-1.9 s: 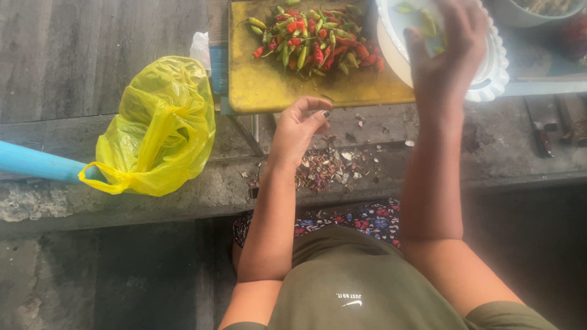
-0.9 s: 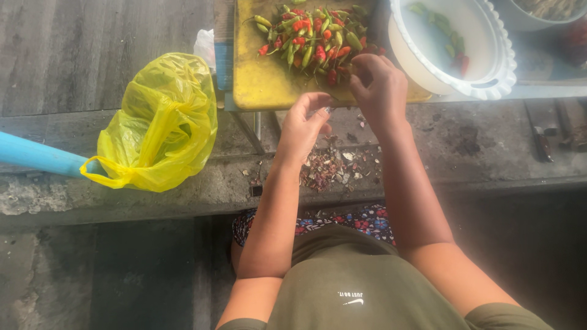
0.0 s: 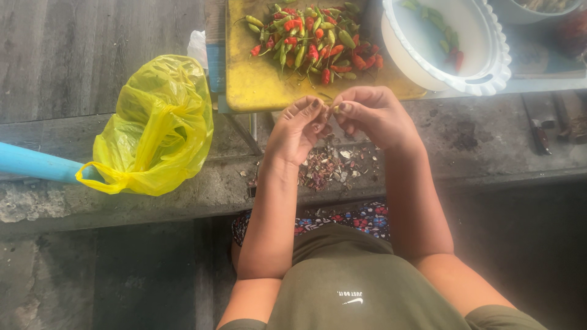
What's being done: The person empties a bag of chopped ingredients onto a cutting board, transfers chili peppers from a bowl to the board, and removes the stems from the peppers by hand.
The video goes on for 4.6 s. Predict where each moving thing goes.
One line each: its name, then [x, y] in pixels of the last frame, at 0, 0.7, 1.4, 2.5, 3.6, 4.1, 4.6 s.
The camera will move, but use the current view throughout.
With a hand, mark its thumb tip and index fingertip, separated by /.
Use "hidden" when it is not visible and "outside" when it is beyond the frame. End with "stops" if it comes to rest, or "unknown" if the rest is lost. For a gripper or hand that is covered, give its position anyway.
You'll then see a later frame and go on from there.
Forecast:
yellow-green chili pepper: [337, 108] [443, 45] stops
left hand: [316, 101]/[321, 108] [323, 116]/[324, 111] [332, 103]/[334, 97] [330, 121]/[336, 116] [324, 118]/[323, 99] [329, 108]/[328, 104] [325, 106]/[330, 103]
right hand: [341, 103]/[335, 107] [347, 67]/[345, 56] [334, 92]/[341, 89] [408, 45]/[413, 34] [363, 79]/[364, 71] [343, 96]/[338, 85] [343, 104]/[338, 101]

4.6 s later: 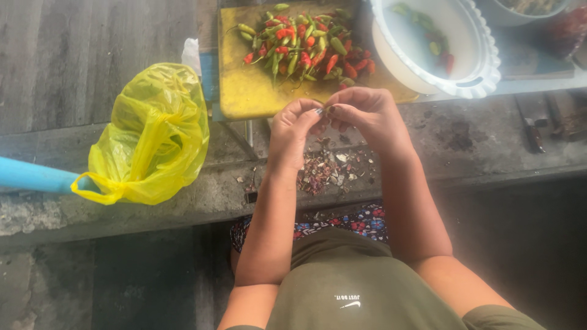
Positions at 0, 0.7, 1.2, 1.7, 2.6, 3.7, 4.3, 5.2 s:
red chili pepper: [341, 90] [341, 90] [330, 101] [317, 113] [324, 112] [445, 72] stops
green chili pepper: hidden hidden [328, 74] [328, 74] [328, 74] [328, 74] [324, 83] [319, 113]
left hand: [317, 110]/[322, 106] [313, 114]/[318, 99] [310, 113]/[311, 95] [307, 111]/[310, 109] [311, 111]/[313, 111] [303, 120]/[310, 108] [309, 114]/[313, 103] [312, 113]/[314, 110]
right hand: [335, 108]/[329, 104] [376, 57]/[374, 42] [337, 95]/[339, 85] [324, 115]/[323, 104] [328, 113]/[323, 110] [347, 58]/[345, 45] [328, 94]/[326, 85] [322, 111]/[320, 106]

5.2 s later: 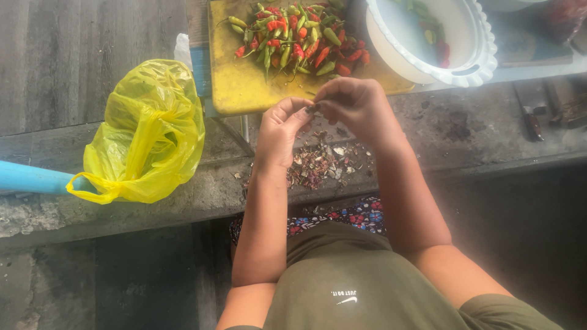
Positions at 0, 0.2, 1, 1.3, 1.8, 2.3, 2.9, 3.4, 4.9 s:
plump green chili pepper: [326, 69] [326, 69] [326, 69] [326, 69] [326, 69] [326, 69] [312, 76] [322, 94] [427, 9]
right hand: [320, 106]/[318, 100] [324, 104]/[321, 101] [352, 70]/[346, 64] [343, 83]/[340, 73] [346, 79]/[341, 64] [403, 32]/[396, 16] [320, 86]/[318, 71] [318, 102]/[318, 87] [424, 19]/[422, 3]

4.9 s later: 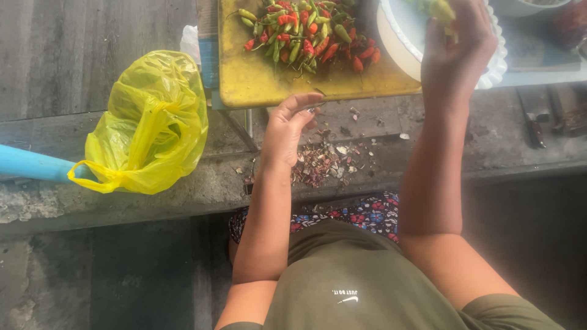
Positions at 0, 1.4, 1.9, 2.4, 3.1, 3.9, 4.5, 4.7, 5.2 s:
orange-red chili pepper: [357, 63] [335, 98] [336, 106] [431, 27] [426, 15] stops
orange-red chili pepper: [375, 57] [375, 57] [375, 57] [375, 57] [368, 73] [360, 91] [336, 99] [332, 100] [328, 102]
right hand: [439, 20]/[438, 5] [331, 109]/[331, 94] [339, 110]/[333, 102] [411, 34]/[414, 29] [359, 75]/[354, 56] [368, 69]/[359, 70] [326, 108]/[326, 95] stops

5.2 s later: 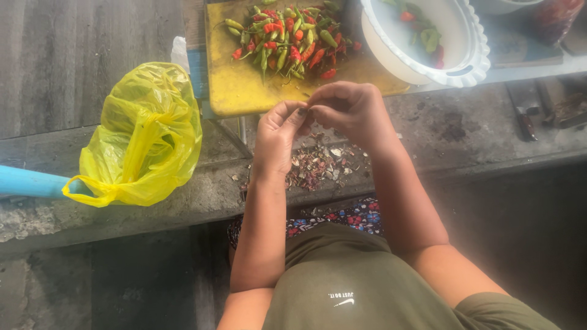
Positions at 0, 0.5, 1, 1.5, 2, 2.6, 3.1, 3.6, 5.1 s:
orange-red chili pepper: [310, 106] [351, 65] [404, 12] stops
orange-red chili pepper: [329, 73] [329, 73] [329, 73] [317, 80] [315, 102] [308, 115] [313, 105] [317, 102] [410, 42]
left hand: [302, 108]/[307, 106] [298, 113]/[298, 105] [297, 111]/[298, 102] [296, 109]/[298, 98] [298, 107]/[301, 104] [296, 116]/[302, 114] [300, 110]/[302, 105] [300, 113]/[302, 109] [293, 120]/[295, 113]
right hand: [314, 111]/[312, 100] [376, 46]/[375, 37] [373, 40]/[365, 23] [321, 87]/[318, 77] [309, 113]/[309, 100] [312, 114]/[310, 112] [311, 113]/[306, 102] [316, 111]/[311, 102] [329, 71]/[323, 66]

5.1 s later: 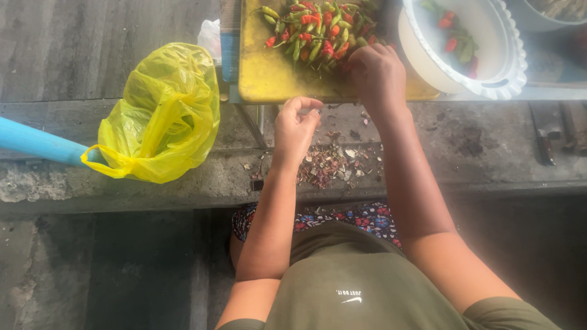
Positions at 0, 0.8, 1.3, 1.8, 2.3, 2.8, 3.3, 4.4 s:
red chili pepper: hidden [358, 104] [356, 110] [365, 107] [362, 107] [358, 108] [383, 98] [448, 42]
left hand: [317, 113]/[319, 106] [330, 103]/[338, 102] [336, 107]/[342, 105] [337, 111]/[342, 109] [335, 111]/[339, 110] [337, 105]/[340, 107] [326, 111]/[330, 110] [303, 107]/[306, 93]
right hand: [359, 66]/[354, 60] [345, 111]/[350, 103] [348, 113]/[349, 102] [354, 110]/[356, 103] [353, 112]/[353, 104] [350, 111]/[349, 104] [377, 96]/[378, 92] [322, 28]/[316, 26]

